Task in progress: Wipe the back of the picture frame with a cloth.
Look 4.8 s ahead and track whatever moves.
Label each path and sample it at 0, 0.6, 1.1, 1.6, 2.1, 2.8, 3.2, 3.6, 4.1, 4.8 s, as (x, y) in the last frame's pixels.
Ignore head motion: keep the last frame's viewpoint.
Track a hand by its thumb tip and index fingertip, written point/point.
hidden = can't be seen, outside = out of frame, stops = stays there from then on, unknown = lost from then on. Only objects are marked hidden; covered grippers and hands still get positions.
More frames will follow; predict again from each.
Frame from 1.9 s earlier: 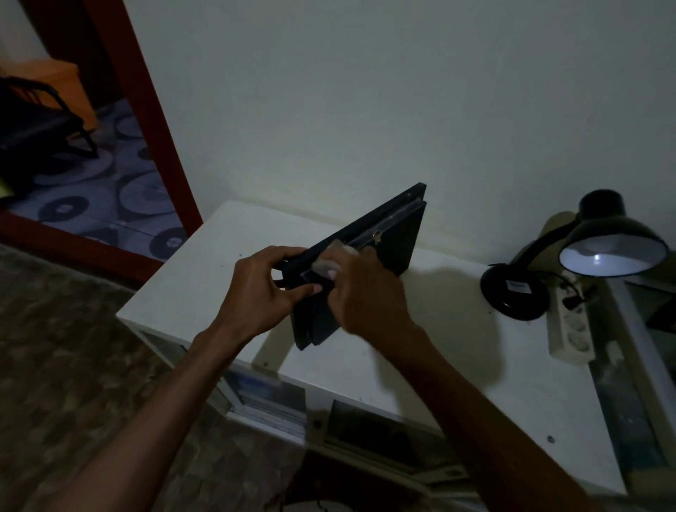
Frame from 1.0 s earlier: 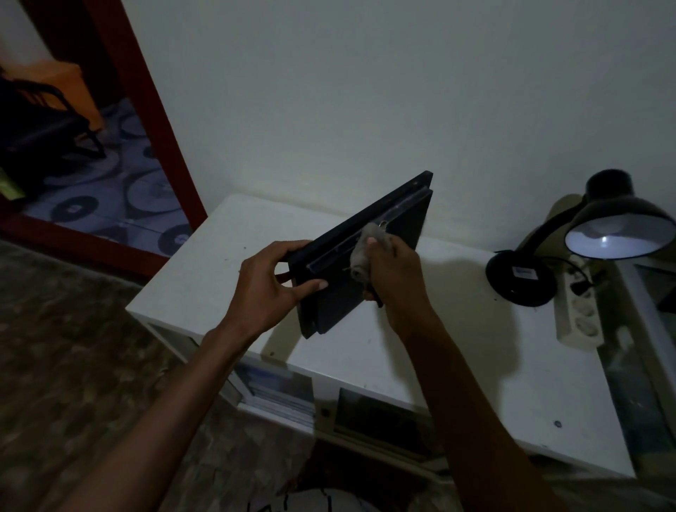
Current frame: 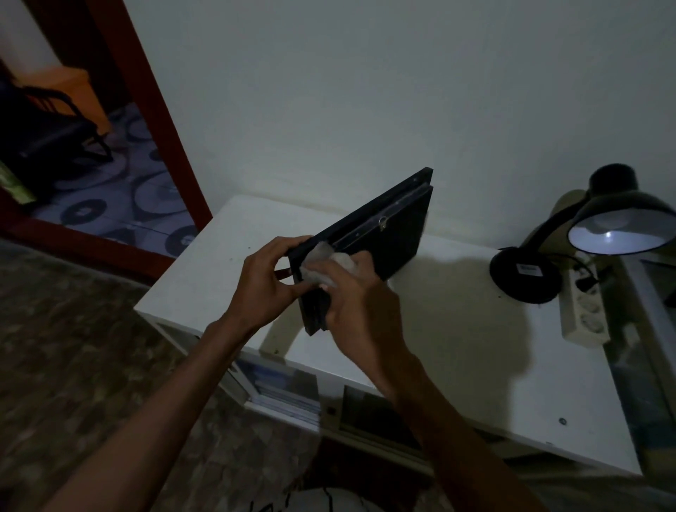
black picture frame: (364, 250) (363, 252) (368, 250) (371, 248) (353, 237) (354, 237) (354, 236) (356, 237) (361, 236) (362, 236)
small grey cloth: (326, 263) (363, 223) (383, 213) (387, 205) (392, 199) (368, 189) (355, 190) (368, 193) (359, 196) (379, 193)
left hand: (321, 281)/(311, 239) (326, 281)/(316, 237) (333, 259)/(327, 216) (328, 260)/(328, 215) (304, 240)/(315, 198) (317, 233)/(316, 196) (315, 232)/(315, 193) (318, 232)/(318, 193) stops
right hand: (323, 295)/(310, 261) (361, 250)/(357, 224) (389, 242)/(375, 212) (393, 238)/(377, 203) (400, 224)/(386, 203) (378, 208)/(357, 193) (364, 195)/(351, 187) (380, 198)/(366, 195) (369, 208)/(352, 196) (389, 202)/(377, 188)

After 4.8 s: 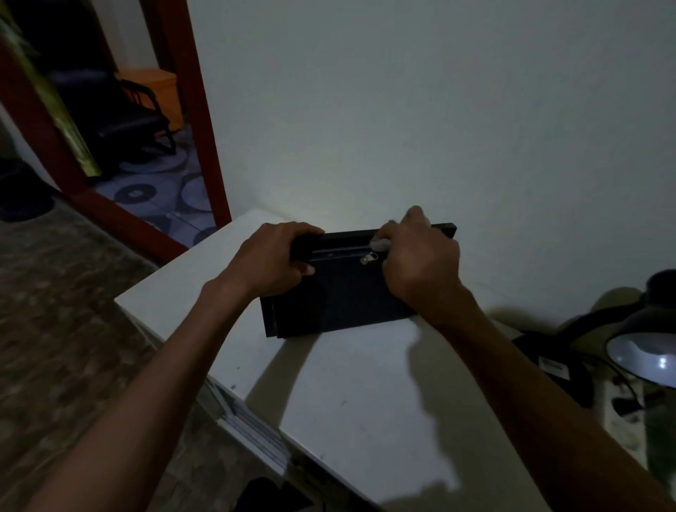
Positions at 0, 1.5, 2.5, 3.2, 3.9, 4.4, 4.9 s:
black picture frame: (354, 283) (350, 279) (353, 278) (348, 277) (343, 277) (336, 276) (333, 277)
small grey cloth: (381, 241) (385, 234) (453, 226) (405, 230) (432, 234) (355, 240) (400, 243)
left hand: (309, 268)/(321, 228) (344, 263)/(363, 220) (341, 253)/(360, 217) (340, 254)/(360, 218) (331, 256)/(356, 220) (321, 258)/(347, 220) (325, 259)/(349, 222)
right hand: (390, 254)/(382, 235) (391, 265)/(374, 236) (453, 255)/(447, 220) (409, 274)/(393, 233) (441, 238)/(434, 231) (360, 253)/(353, 230) (406, 254)/(391, 235)

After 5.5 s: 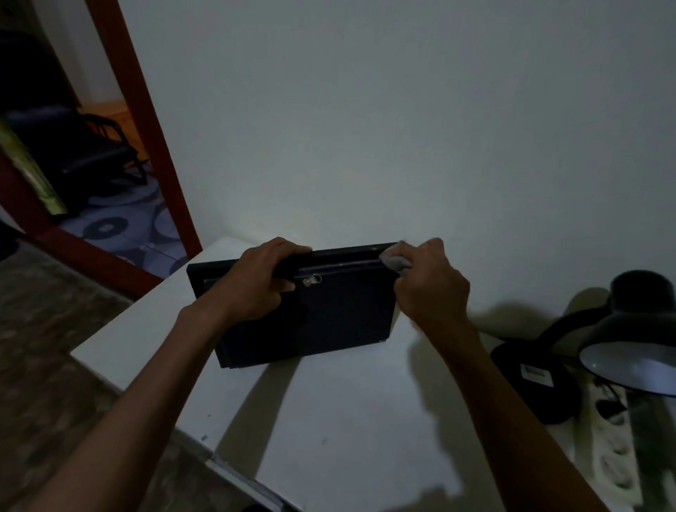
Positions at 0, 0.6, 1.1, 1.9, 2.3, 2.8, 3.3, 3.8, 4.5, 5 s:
black picture frame: (300, 306) (303, 303) (307, 302) (311, 302) (311, 300) (310, 301) (312, 302) (311, 304) (308, 303) (318, 300)
small grey cloth: (395, 259) (370, 260) (425, 263) (406, 299) (403, 291) (401, 278) (410, 276) (398, 247) (409, 254) (412, 273)
left hand: (286, 288)/(309, 247) (350, 282)/(353, 241) (347, 281)/(351, 242) (346, 283)/(354, 248) (344, 283)/(354, 248) (344, 280)/(352, 246) (346, 282)/(354, 247) (344, 288)/(355, 249) (344, 287)/(355, 246) (348, 285)/(362, 246)
right hand: (411, 273)/(391, 257) (370, 276)/(365, 256) (436, 276)/(415, 260) (409, 290)/(402, 278) (406, 293)/(398, 273) (404, 280)/(400, 257) (416, 282)/(408, 260) (408, 268)/(384, 245) (411, 265)/(404, 236) (414, 274)/(416, 246)

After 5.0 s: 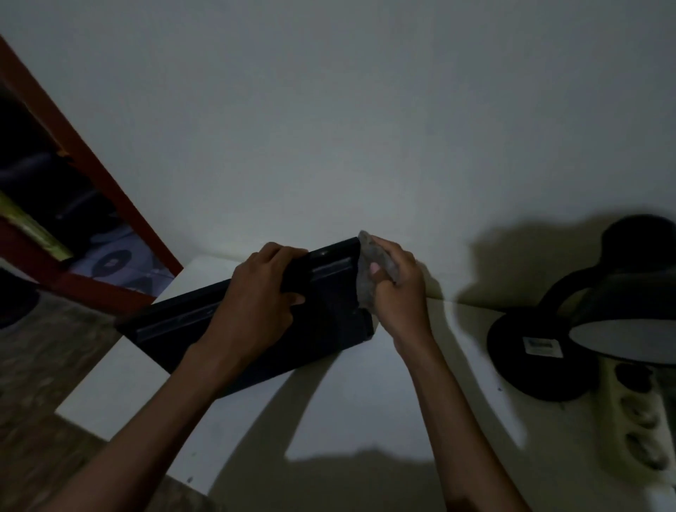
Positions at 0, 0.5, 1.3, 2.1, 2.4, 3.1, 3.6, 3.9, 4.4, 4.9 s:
small grey cloth: (372, 267) (374, 272) (376, 313) (377, 334) (379, 286) (368, 296) (371, 315) (370, 332) (372, 346) (362, 262)
right hand: (376, 267)/(368, 236) (376, 274)/(369, 242) (381, 311)/(373, 288) (383, 320)/(369, 320) (384, 287)/(377, 259) (371, 297)/(362, 271) (376, 315)/(366, 293) (380, 330)/(363, 314) (375, 326)/(364, 342) (369, 260)/(354, 235)

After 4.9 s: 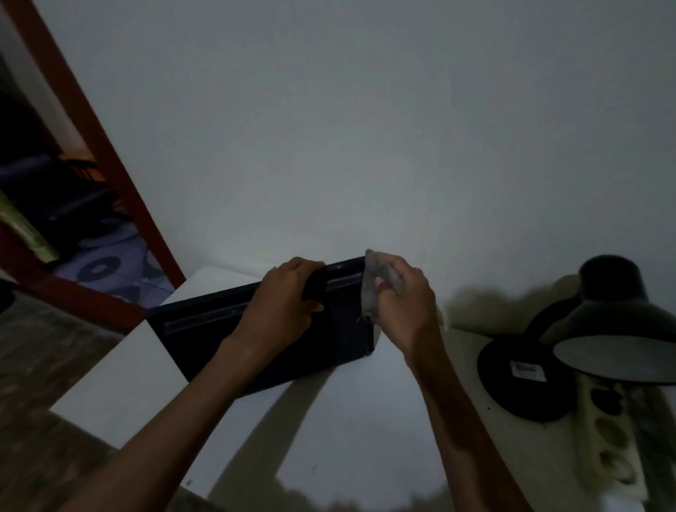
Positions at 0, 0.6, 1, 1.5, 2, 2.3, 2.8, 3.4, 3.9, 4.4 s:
black picture frame: (277, 327) (271, 337) (260, 335) (255, 334) (241, 333) (233, 331) (219, 329) (229, 331) (214, 333) (233, 332)
small grey cloth: (375, 279) (360, 262) (359, 259) (336, 259) (299, 270) (234, 290) (183, 306) (147, 314) stops
left hand: (319, 306)/(323, 261) (262, 327)/(250, 280) (262, 325)/(250, 280) (252, 323)/(243, 275) (189, 348)/(175, 304) (187, 350)/(175, 302) (167, 353)/(155, 296) (167, 355)/(152, 304) (138, 349)/(155, 315) (164, 355)/(161, 315)
right hand: (381, 277)/(370, 254) (360, 286)/(349, 256) (361, 270)/(348, 248) (338, 277)/(328, 251) (294, 288)/(298, 264) (226, 310)/(235, 281) (170, 337)/(176, 298) (143, 340)/(142, 307) (127, 342)/(138, 305) (134, 350)/(134, 309)

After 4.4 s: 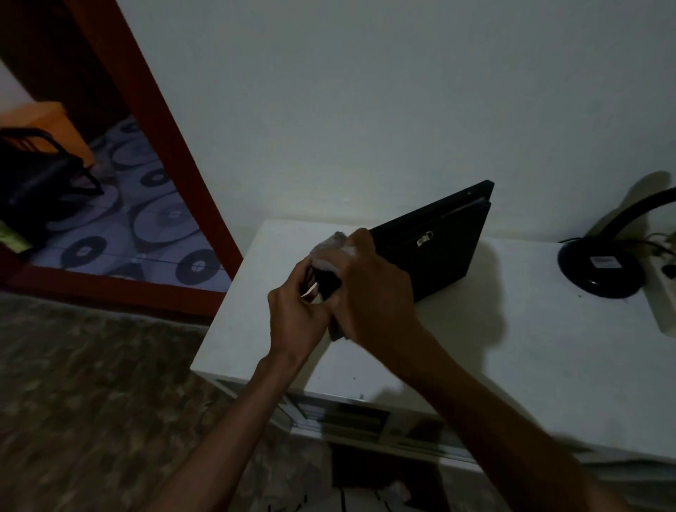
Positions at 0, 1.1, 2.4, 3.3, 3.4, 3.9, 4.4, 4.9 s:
black picture frame: (407, 257) (405, 264) (428, 247) (426, 250) (435, 242) (485, 197) (481, 193) (437, 207)
small grey cloth: (332, 251) (378, 252) (488, 183) (505, 208) (513, 200) (558, 135) (511, 117) (499, 128)
left hand: (340, 289)/(322, 255) (356, 293)/(325, 239) (453, 258)/(417, 201) (491, 221)/(482, 185) (493, 214)/(489, 178) (520, 174)/(509, 125) (476, 180)/(444, 138) (425, 195)/(389, 155)
right hand: (327, 285)/(317, 248) (382, 281)/(370, 250) (494, 205)/(478, 184) (504, 203)/(496, 184) (511, 195)/(505, 173) (561, 139)/(548, 112) (499, 162)/(486, 113) (489, 179)/(468, 133)

